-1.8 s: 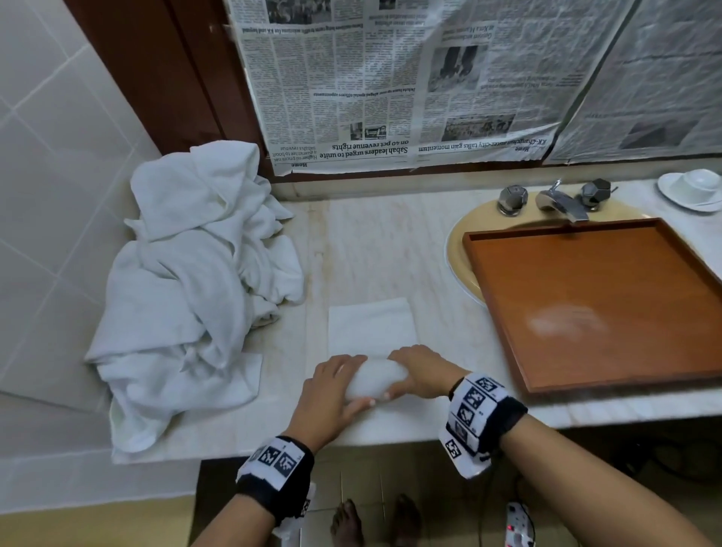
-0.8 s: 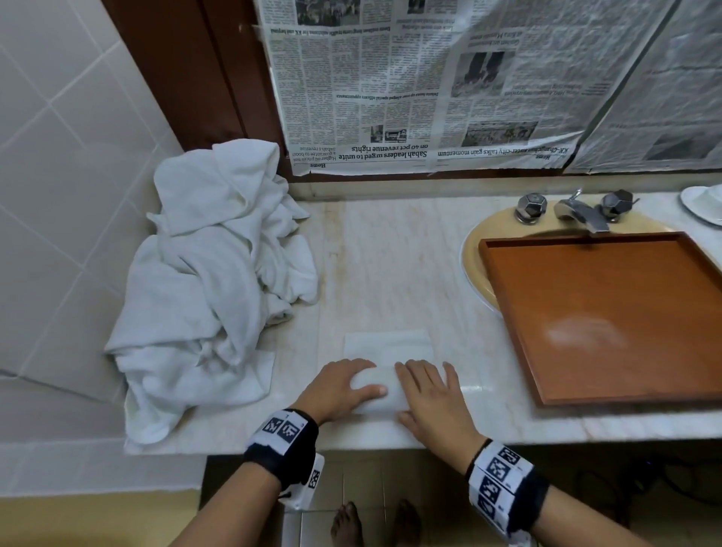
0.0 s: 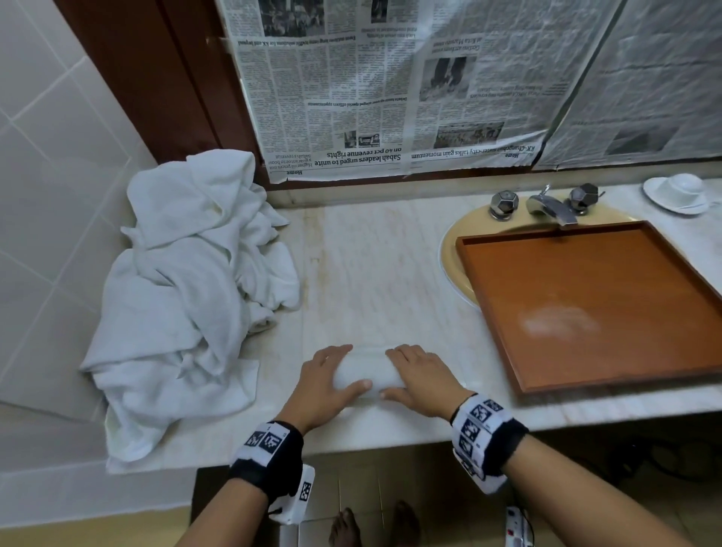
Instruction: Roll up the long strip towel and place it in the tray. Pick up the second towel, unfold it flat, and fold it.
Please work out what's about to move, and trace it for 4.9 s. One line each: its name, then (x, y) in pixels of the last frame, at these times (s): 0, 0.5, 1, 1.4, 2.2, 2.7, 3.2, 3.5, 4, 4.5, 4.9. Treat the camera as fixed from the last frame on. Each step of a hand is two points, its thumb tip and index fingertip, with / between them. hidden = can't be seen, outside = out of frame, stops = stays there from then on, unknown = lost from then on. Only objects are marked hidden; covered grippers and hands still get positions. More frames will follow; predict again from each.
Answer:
white towel: (369, 372) (380, 386) (411, 370) (515, 328) (522, 335) (519, 332) (522, 334) (523, 333) stops
left hand: (368, 379)/(348, 346) (369, 368)/(355, 342) (397, 342)/(387, 326) (498, 325)/(475, 300) (519, 331)/(513, 313) (519, 331)/(514, 310) (521, 331)/(508, 313) (515, 330)/(499, 311) (381, 329)/(363, 299) (216, 340)/(201, 307) (180, 328)/(161, 288)
right hand: (379, 390)/(387, 350) (376, 412)/(396, 384) (411, 373)/(420, 369) (519, 332)/(529, 331) (534, 329)/(531, 340) (540, 327)/(537, 304) (536, 334)/(536, 312) (538, 328)/(553, 305) (431, 324)/(444, 285) (253, 327)/(267, 283) (190, 325)/(214, 285)

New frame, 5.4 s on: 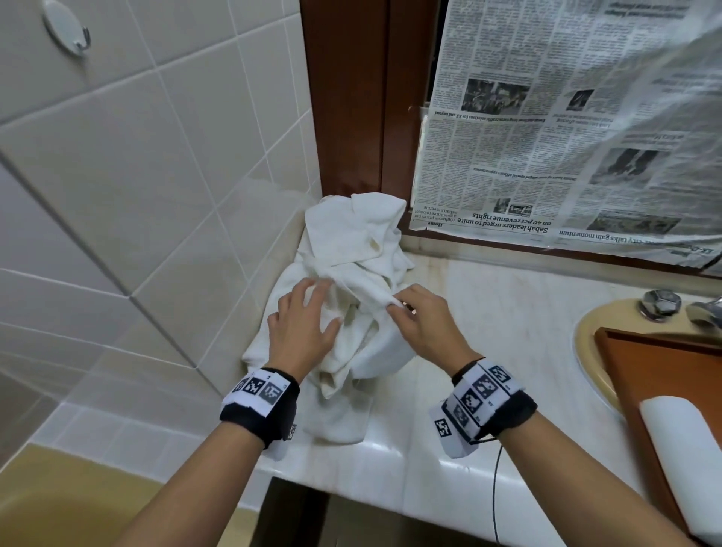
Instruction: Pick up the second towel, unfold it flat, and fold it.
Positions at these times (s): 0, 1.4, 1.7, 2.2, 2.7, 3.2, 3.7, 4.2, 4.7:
white towel: (363, 325) (442, 380) (479, 416) (547, 419) (583, 424) outside (513, 489) outside outside
left hand: (338, 322)/(329, 282) (415, 347)/(412, 345) (498, 381)/(492, 373) (493, 399)/(486, 401) (484, 396)/(473, 401) (527, 357)/(524, 365) (473, 437)/(466, 434) (463, 527)/(459, 534) (458, 369)/(454, 372)
right hand: (392, 307)/(394, 312) (484, 357)/(486, 362) (514, 372)/(509, 371) (614, 411)/(612, 409) outside outside (571, 497)/(559, 466) outside outside

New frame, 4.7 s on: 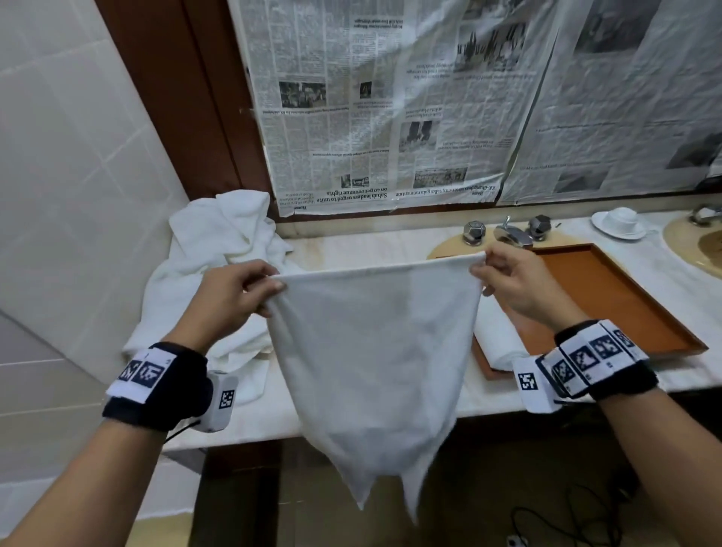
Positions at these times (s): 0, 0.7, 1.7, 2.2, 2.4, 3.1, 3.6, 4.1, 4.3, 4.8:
white towel: (375, 372) (369, 351) (366, 370) (366, 357) stops
left hand: (280, 282)/(279, 286) (265, 244)/(262, 251) (304, 262)/(305, 266) (306, 248)/(298, 241) (337, 275)/(333, 267) (292, 265)/(285, 260) (313, 263)/(313, 259) (318, 269)/(310, 258) (324, 265)/(313, 258) (329, 268)/(322, 259)
right hand: (474, 270)/(475, 272) (460, 244)/(463, 251) (414, 259)/(412, 260) (391, 250)/(396, 236) (366, 275)/(369, 259) (375, 264)/(380, 251) (369, 266)/(373, 252) (363, 271)/(364, 257) (363, 269)/(365, 255) (374, 269)/(375, 256)

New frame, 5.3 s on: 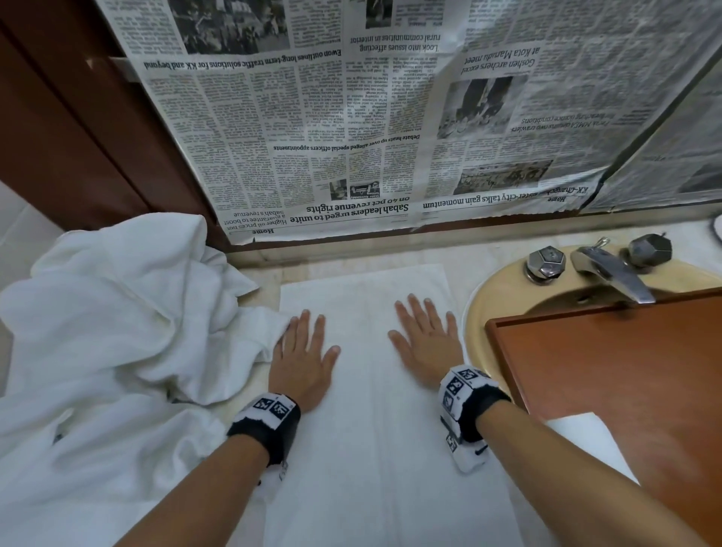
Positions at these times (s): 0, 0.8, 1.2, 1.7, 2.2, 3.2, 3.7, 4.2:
white towel: (375, 412) (375, 412) (375, 412) (375, 412) (375, 412) (367, 411) (372, 426) (399, 428)
left hand: (334, 348)/(320, 317) (360, 418)/(349, 375) (340, 445)/(322, 402) (355, 531)/(338, 472) (305, 545)/(288, 499) (459, 311)/(443, 306) (440, 304)/(440, 307) (442, 285)/(441, 286)
right hand: (396, 331)/(401, 302) (372, 411)/(372, 369) (401, 441)/(407, 395) (423, 511)/(426, 449) (478, 508)/(486, 467) (457, 409)/(466, 403) (470, 386)/(471, 387) (494, 371)/(499, 380)

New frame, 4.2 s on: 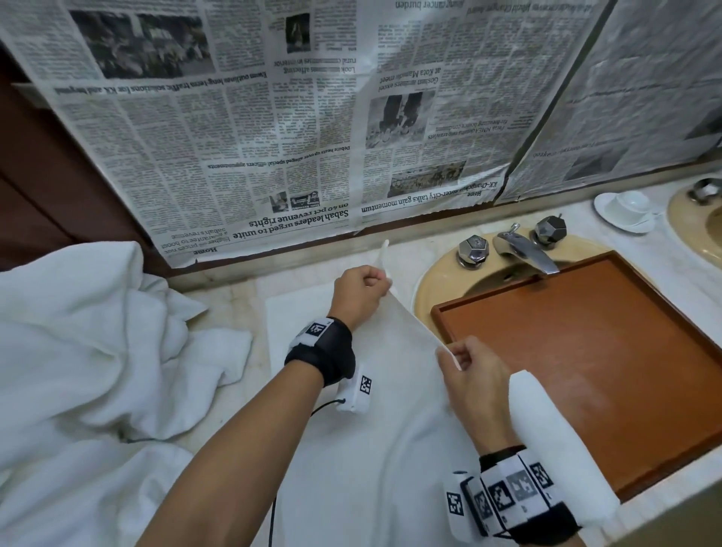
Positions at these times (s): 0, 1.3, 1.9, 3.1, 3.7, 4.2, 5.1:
white towel: (367, 423) (332, 408) (333, 418) (334, 419) (340, 424) (332, 409) (332, 409)
left hand: (388, 281)/(387, 282) (257, 344)/(252, 346) (280, 377)/(275, 357) (288, 392)/(288, 376) (277, 421)/(276, 411) (313, 396)/(313, 364) (310, 321)/(306, 302)
right hand: (441, 350)/(446, 357) (276, 435)/(283, 433) (327, 399)/(334, 356) (297, 514)/(300, 494) (362, 406)/(360, 375) (341, 404)/(338, 365) (316, 328)/(310, 303)

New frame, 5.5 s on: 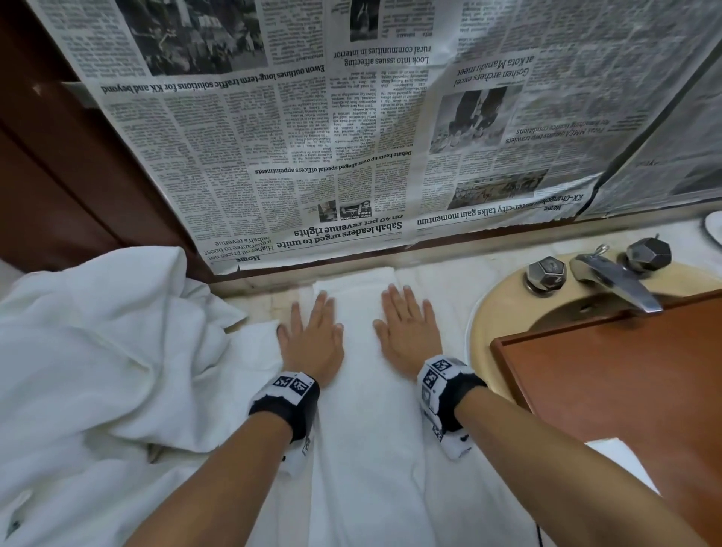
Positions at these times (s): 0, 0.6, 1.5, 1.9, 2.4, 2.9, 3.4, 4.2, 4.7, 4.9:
white towel: (367, 417) (367, 417) (385, 467) (388, 487) (389, 521) outside stops
left hand: (338, 324)/(333, 298) (344, 433)/(337, 387) (358, 514)/(340, 466) outside/(361, 531) outside outside/(356, 546) outside/(357, 544) outside outside outside/(366, 541)
right hand: (378, 321)/(384, 292) (385, 434)/(391, 390) outside outside outside outside outside/(445, 531) outside outside outside/(423, 532)

